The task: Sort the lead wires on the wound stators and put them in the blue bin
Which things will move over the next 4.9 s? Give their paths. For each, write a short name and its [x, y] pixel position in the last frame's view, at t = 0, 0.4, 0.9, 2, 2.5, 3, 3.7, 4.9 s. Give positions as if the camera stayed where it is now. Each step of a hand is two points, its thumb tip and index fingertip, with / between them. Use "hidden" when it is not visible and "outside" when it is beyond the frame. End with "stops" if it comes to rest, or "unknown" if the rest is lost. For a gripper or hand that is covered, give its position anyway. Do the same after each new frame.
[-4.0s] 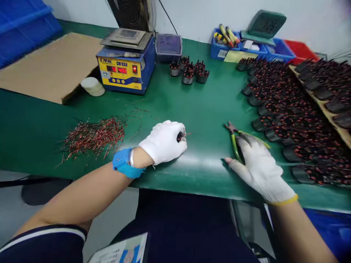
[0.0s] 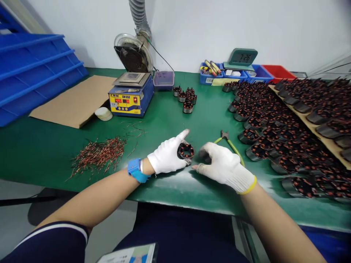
copper-wound stator: [185, 151] [189, 155] [190, 157] [194, 160] [191, 163] [187, 162] [184, 167] [185, 166]
left hand: [189, 162]/[187, 130] [180, 162]/[180, 136] [190, 162]/[186, 135] [192, 169]/[186, 131] [186, 171]/[187, 133] [185, 169]/[187, 139] [187, 166]/[188, 161] [188, 166]/[189, 147]
right hand: [195, 165]/[200, 154] [189, 172]/[190, 148] [194, 156]/[195, 157] [199, 148]/[200, 149] [206, 151]/[210, 148] [193, 164]/[191, 160] [196, 157]/[198, 160] [191, 163]/[197, 172]

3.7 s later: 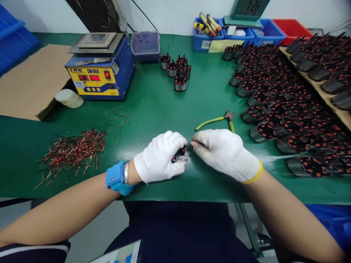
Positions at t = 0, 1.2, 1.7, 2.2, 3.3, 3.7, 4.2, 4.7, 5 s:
green-handled wire cutters: [227, 121] [227, 121] [227, 121] [227, 121] [227, 121] [227, 121] [204, 124] [203, 133] [204, 130]
copper-wound stator: [180, 154] [178, 151] [180, 146] [179, 157] [171, 144] [174, 145] [161, 137] [157, 133] [160, 131]
left hand: [184, 158]/[184, 150] [185, 157]/[183, 134] [181, 172]/[184, 145] [176, 142]/[189, 156] [177, 149]/[172, 131] [181, 154]/[176, 134] [172, 143]/[167, 133] [165, 134]/[165, 138] [171, 132]/[168, 129]
right hand: [193, 145]/[195, 147] [187, 153]/[195, 162] [191, 147]/[206, 162] [186, 153]/[202, 164] [194, 142]/[191, 141] [192, 143]/[187, 142] [208, 133]/[205, 122] [203, 152]/[212, 120] [211, 150]/[218, 121]

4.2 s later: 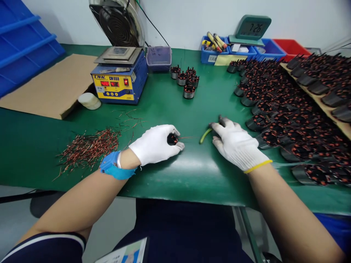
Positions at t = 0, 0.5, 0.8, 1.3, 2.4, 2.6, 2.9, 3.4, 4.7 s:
green-handled wire cutters: [213, 129] [212, 137] [213, 135] [220, 134] [194, 148] [194, 147] [199, 146] outside [194, 135]
copper-wound stator: [173, 139] [169, 135] [172, 133] [171, 134] [172, 133] [172, 133] [164, 140] [261, 150] hidden
left hand: [183, 145]/[178, 136] [177, 136]/[176, 140] [182, 134]/[179, 132] [180, 135]/[177, 138] [178, 132]/[177, 136] [179, 133]/[177, 136] [171, 154]/[166, 135] [247, 158]/[250, 134] [199, 102]/[189, 100]
right hand: [215, 138]/[213, 127] [210, 156]/[219, 126] [218, 155]/[225, 127] [225, 143]/[225, 125] [187, 158]/[181, 142] [188, 158]/[181, 144] [198, 156]/[189, 141] [348, 93]/outside [228, 125]/[234, 122]

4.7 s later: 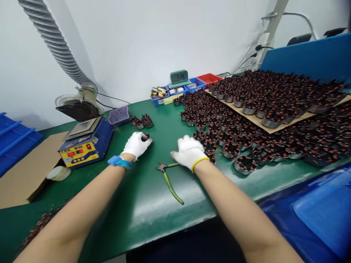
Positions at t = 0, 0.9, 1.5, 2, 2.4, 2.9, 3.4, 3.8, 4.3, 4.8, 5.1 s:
copper-wound stator: [145, 137] [143, 189] [143, 188] [140, 189] [143, 191] [140, 191] [140, 191] [143, 195] [140, 195] [143, 193] [143, 194]
left hand: [153, 139]/[147, 140] [147, 196]/[138, 163] [146, 189]/[137, 167] [143, 196]/[135, 163] [141, 198]/[137, 161] [137, 201]/[140, 166] [140, 199]/[144, 182] [128, 186]/[129, 185] [143, 199]/[145, 188] [141, 196]/[143, 191] [141, 196]/[143, 192]
right hand: [172, 152]/[181, 146] [145, 179]/[147, 176] [154, 177]/[158, 179] [151, 173]/[154, 173] [145, 180]/[151, 181] [150, 207]/[143, 178] [150, 194]/[154, 196] [150, 195]/[159, 198] [152, 192]/[159, 195] [151, 180]/[157, 183] [151, 194]/[150, 192]

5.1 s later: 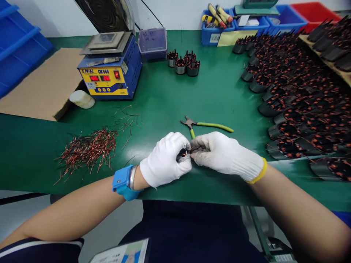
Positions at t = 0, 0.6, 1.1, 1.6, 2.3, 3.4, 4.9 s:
green-handled wire cutters: [194, 126] [194, 126] [194, 126] [194, 126] [194, 126] [194, 126] [200, 149]
copper-wound stator: [184, 155] [185, 156] [184, 153] [183, 154] [186, 159] [173, 148] [163, 136]
left hand: [183, 157]/[187, 153] [184, 159]/[188, 156] [184, 158]/[187, 149] [168, 122]/[180, 136] [163, 155]/[161, 143] [176, 149]/[178, 137] [169, 135]/[169, 137]
right hand: [197, 159]/[192, 155] [194, 159]/[195, 156] [187, 158]/[196, 165] [195, 150]/[204, 160] [200, 152]/[209, 161] [188, 152]/[188, 137] [203, 163]/[187, 141]

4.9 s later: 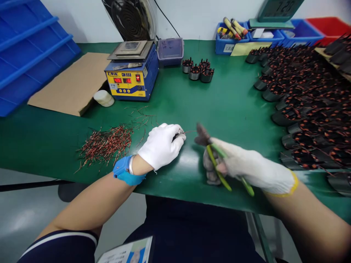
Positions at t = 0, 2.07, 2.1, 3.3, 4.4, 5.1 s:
green-handled wire cutters: [213, 151] [331, 89] [300, 99] [246, 123] stops
copper-wound stator: [194, 73] [194, 73] [194, 73] [194, 73] [197, 151] [199, 150]
left hand: [183, 136]/[181, 138] [210, 139]/[192, 114] [201, 136]/[184, 112] [197, 139]/[195, 114] [203, 162]/[200, 128] [208, 159]/[197, 117]
right hand: [217, 164]/[201, 143] [285, 108]/[326, 67] [271, 113]/[299, 76] [230, 140]/[228, 129] [211, 153]/[212, 157] [209, 138]/[207, 139]

